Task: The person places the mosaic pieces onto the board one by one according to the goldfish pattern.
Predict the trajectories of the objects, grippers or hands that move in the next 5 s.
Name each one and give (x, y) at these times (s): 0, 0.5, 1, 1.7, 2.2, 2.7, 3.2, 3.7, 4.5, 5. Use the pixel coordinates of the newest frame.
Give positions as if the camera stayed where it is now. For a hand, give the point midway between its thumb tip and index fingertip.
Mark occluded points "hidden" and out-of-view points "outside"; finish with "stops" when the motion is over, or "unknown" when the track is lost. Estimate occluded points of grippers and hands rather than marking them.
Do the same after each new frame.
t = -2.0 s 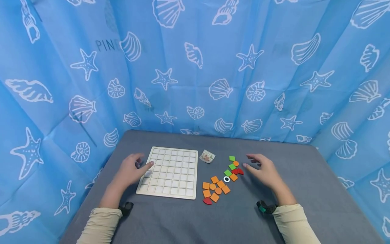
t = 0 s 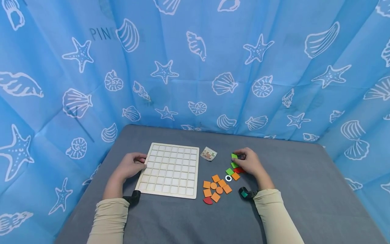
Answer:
green square tile: (234, 157) (233, 157) (233, 156) (204, 154) (193, 161) stops
right hand: (237, 156) (237, 157) (237, 156) (207, 155) (195, 163) (194, 164) (195, 163) (217, 156) (236, 163) (234, 164)

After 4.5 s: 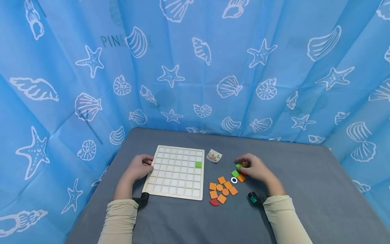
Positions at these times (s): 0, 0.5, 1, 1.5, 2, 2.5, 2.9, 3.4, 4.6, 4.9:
green square tile: (238, 166) (237, 166) (238, 166) (238, 166) (237, 165) (228, 164) (208, 162) (193, 158) stops
right hand: (241, 165) (239, 166) (239, 166) (240, 165) (239, 164) (231, 164) (211, 163) (195, 158) (194, 159) (197, 156)

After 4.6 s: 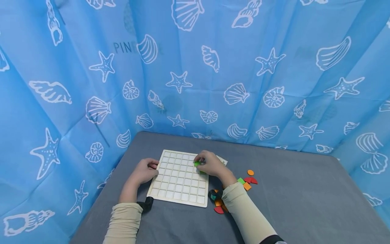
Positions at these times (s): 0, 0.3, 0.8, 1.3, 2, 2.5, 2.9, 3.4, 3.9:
green square tile: (241, 181) (241, 181) (241, 181) (241, 181) (239, 181) (239, 180) (240, 180) (240, 180) (217, 169)
right hand: (199, 164) (203, 162) (232, 170) (243, 181) (243, 180) (244, 179) (243, 181) (243, 180) (220, 171)

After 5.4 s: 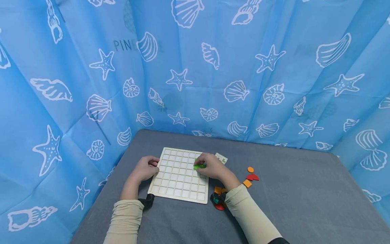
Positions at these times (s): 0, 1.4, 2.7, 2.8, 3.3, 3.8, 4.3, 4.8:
orange square tile: (227, 184) (227, 184) (227, 184) (227, 184) (225, 184) (209, 175) (191, 170) (189, 171)
right hand: (199, 168) (235, 186) (229, 186) (229, 186) (227, 185) (211, 177) (192, 172) (192, 173)

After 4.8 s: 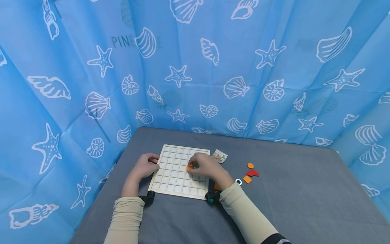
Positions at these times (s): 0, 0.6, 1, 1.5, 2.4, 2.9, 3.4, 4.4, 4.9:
orange square tile: (247, 180) (247, 180) (247, 180) (247, 180) (247, 179) (246, 179) (232, 174) (189, 175) (189, 176)
right hand: (192, 170) (194, 168) (219, 165) (253, 180) (252, 181) (251, 180) (236, 175) (193, 176) (192, 177)

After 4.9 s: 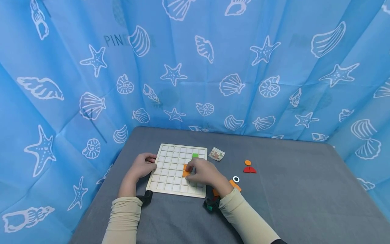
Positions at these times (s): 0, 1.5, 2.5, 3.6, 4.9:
orange square tile: hidden (215, 182) (211, 179) (184, 180) (185, 181)
right hand: (189, 175) (217, 180) (212, 181) (186, 183) (225, 168)

